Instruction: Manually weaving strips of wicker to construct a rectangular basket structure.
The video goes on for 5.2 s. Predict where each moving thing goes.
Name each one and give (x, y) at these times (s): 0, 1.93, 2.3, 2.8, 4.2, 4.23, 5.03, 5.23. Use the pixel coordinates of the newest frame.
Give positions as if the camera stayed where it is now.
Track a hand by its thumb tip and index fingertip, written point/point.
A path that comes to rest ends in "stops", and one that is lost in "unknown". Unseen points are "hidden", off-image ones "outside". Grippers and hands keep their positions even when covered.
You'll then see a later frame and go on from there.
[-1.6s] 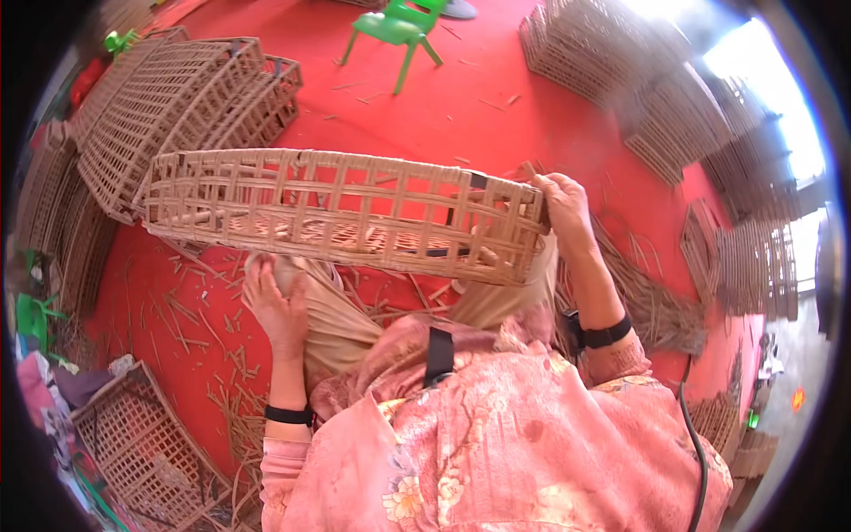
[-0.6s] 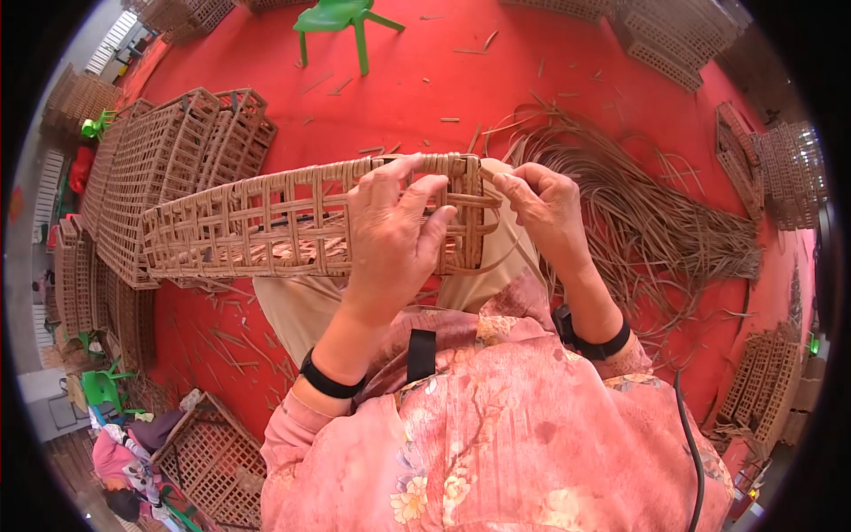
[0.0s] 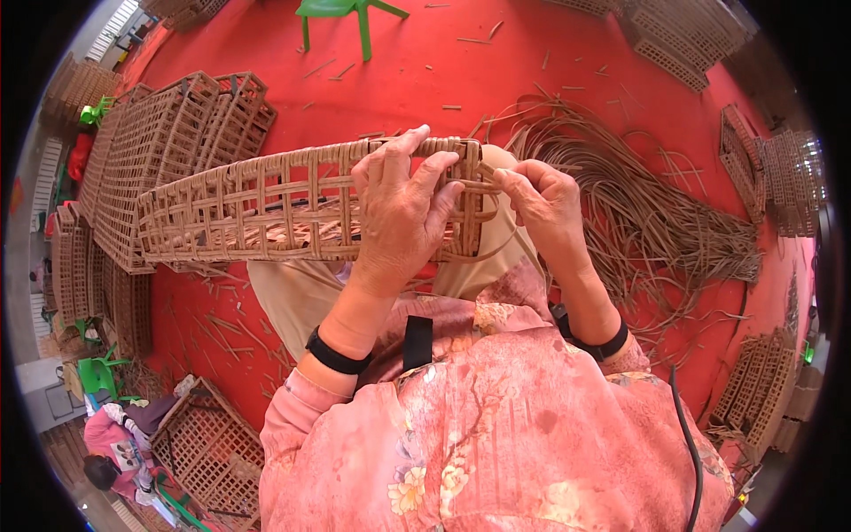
rectangular wicker basket: (316, 203) (301, 212) (303, 215) (300, 217) (296, 218) (295, 218) (271, 227) (278, 218)
long wicker strip: (489, 173) (491, 162) (472, 164) (488, 167) (479, 168) (478, 167) (496, 168) (501, 168)
left hand: (458, 187)/(452, 156) (455, 177)/(446, 161) (446, 169)/(428, 167) (412, 169)/(405, 166) (399, 182)/(386, 164) (398, 181)/(384, 163) (376, 162)/(369, 166) (354, 162)/(347, 167)
right hand: (499, 173)/(499, 190) (501, 159)/(504, 165) (475, 161)/(478, 163) (514, 165)/(516, 170) (499, 165)/(501, 167) (498, 164)/(500, 166) (510, 156)/(510, 165) (532, 166)/(532, 171)

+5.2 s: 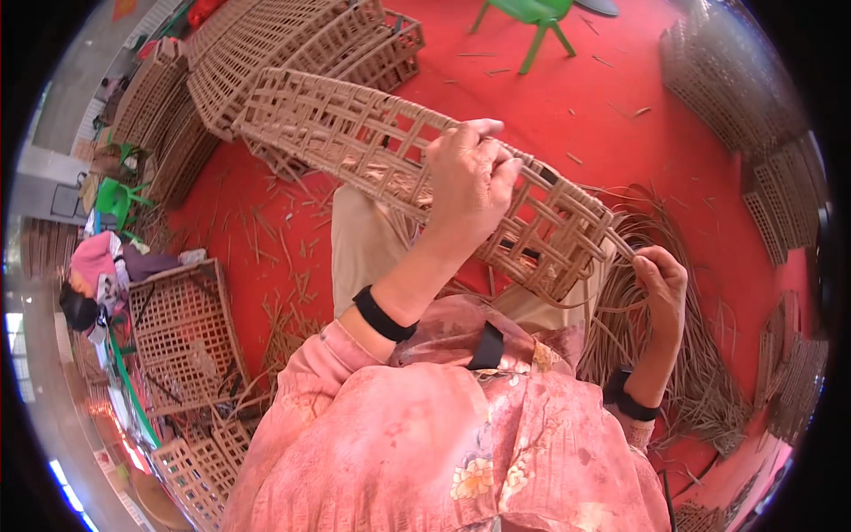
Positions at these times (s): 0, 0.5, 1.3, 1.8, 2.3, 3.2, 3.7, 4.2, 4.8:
rectangular wicker basket: (419, 169) (424, 173) (419, 169) (418, 166) (435, 170) (494, 138) (505, 175) (540, 170) (505, 175)
long wicker strip: (620, 245) (624, 247) (613, 238) (527, 177) (444, 127) (503, 124) (543, 125) (414, 128) (631, 204)
left hand: (516, 166)/(506, 166) (522, 179)/(519, 170) (496, 169)/(484, 157) (443, 113)/(434, 118) (361, 71)/(355, 75) (445, 68)/(443, 76) (457, 92)/(451, 103) (262, 137)/(272, 127) (599, 172)/(596, 164)
right hand: (636, 256)/(633, 259) (639, 258)/(636, 262) (622, 243)/(621, 246) (636, 254)/(646, 250) (572, 263)/(608, 241) (666, 182)/(660, 161) (683, 213)/(686, 199) (517, 150)/(528, 100) (659, 235)/(659, 241)

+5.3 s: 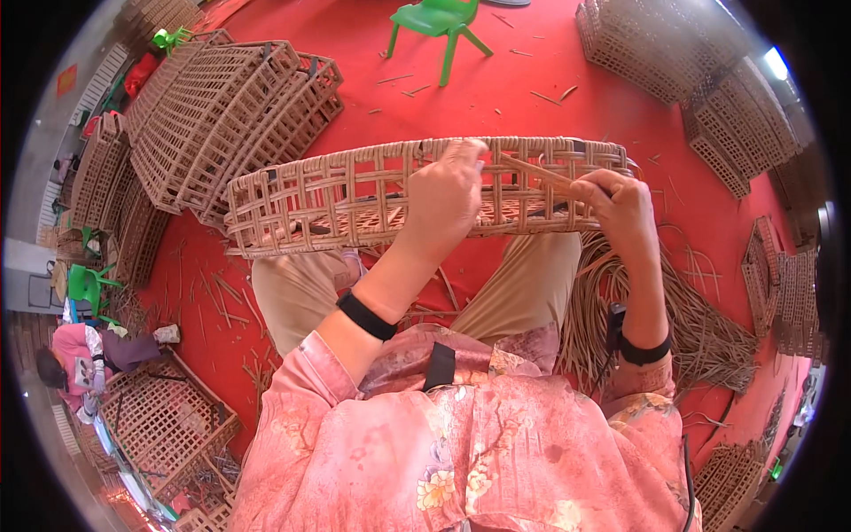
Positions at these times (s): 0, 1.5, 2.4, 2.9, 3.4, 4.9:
rectangular wicker basket: (425, 193) (398, 185) (390, 181) (389, 181) (412, 180) (425, 166)
left hand: (483, 172)/(477, 155) (316, 307)/(279, 295) (325, 307)/(290, 301) (323, 307)/(291, 302) (331, 308)/(296, 302) (234, 299)/(222, 302)
right hand: (579, 182)/(580, 186) (546, 148)/(544, 148) (549, 149)/(553, 150) (548, 149)/(551, 150) (559, 152)/(558, 153) (572, 140)/(575, 133)

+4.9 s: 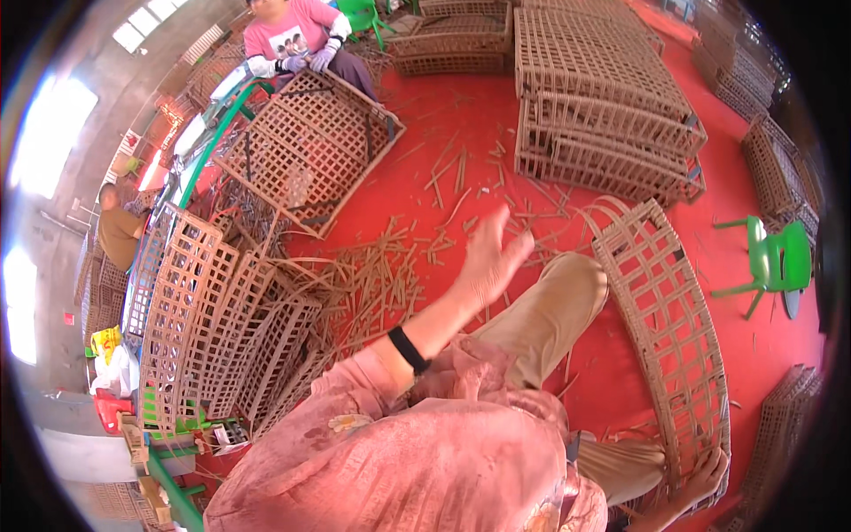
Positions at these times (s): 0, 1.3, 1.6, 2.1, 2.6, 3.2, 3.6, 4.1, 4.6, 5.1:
left hand: (530, 240)/(499, 211) (582, 307)/(561, 269) (582, 318)/(567, 267) (582, 318)/(566, 267) (579, 318)/(567, 267) (580, 319)/(567, 268) (585, 318)/(567, 268) (582, 319)/(567, 268) (582, 319)/(567, 268) (611, 352)/(624, 273)
right hand: (718, 452)/(721, 450) (721, 437)/(722, 435) (721, 435)/(721, 434) (721, 439)/(721, 438) (719, 443)/(719, 442) stops

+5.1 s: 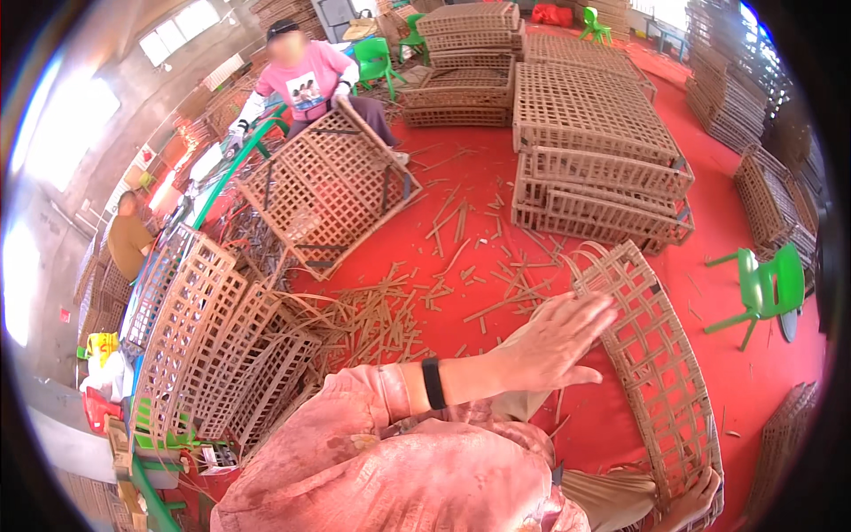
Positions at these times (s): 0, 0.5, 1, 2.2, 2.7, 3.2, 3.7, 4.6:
rectangular wicker basket: (658, 372) (655, 371) (654, 367) (650, 380) (666, 411) (668, 396) (662, 388) (671, 408)
long wicker strip: hidden hidden hidden hidden (703, 426) (702, 409) (701, 388) (694, 452)
left hand: (595, 380)/(605, 308) (539, 209)/(519, 138) (437, 145)/(404, 104) (611, 290)/(616, 276) (697, 405)/(706, 394) (691, 422)/(685, 418) (685, 332)/(677, 333) (695, 419)/(695, 412)
right hand: (709, 467)/(706, 469) (709, 465)/(708, 467) (711, 461)/(711, 461) (704, 467)/(703, 463) (707, 463)/(703, 466) (724, 499)/(736, 483) (716, 445)/(732, 432) (688, 480)/(684, 482)

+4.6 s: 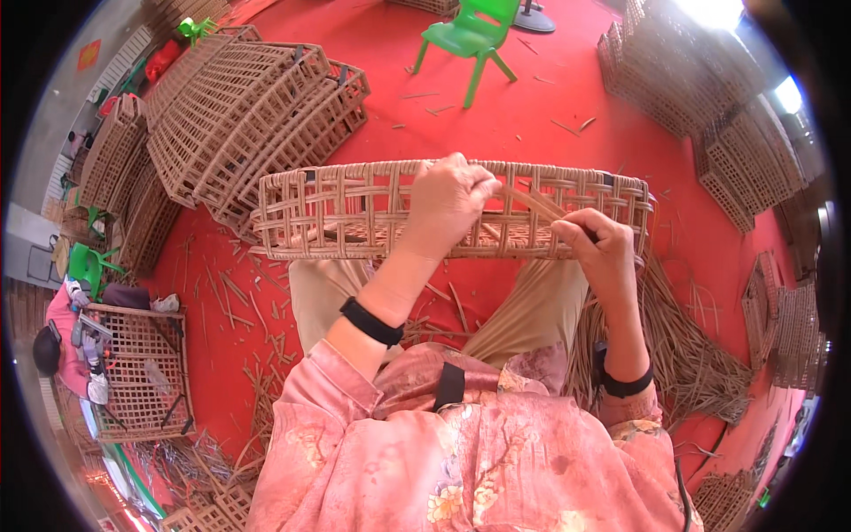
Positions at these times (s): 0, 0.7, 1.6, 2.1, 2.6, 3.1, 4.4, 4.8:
rectangular wicker basket: (455, 210) (430, 208) (457, 211) (461, 210) (459, 211) (459, 212) (451, 209) (445, 208)
long wicker strip: (532, 202) (503, 190) (522, 196) (529, 193) (519, 192) (509, 193) (462, 182) (450, 187)
left hand: (492, 184)/(485, 180) (477, 191)/(462, 186) (496, 200)/(474, 183) (477, 195)/(466, 181) (486, 196)/(473, 183) (481, 190)/(477, 187) (419, 191)/(415, 181) (387, 180)/(380, 173)
right hand: (560, 225)/(563, 227) (548, 201)/(547, 203) (556, 203)/(561, 207) (564, 202)/(571, 209) (557, 199)/(559, 203) (547, 193)/(548, 197) (502, 182)/(509, 184) (510, 193)/(518, 191)

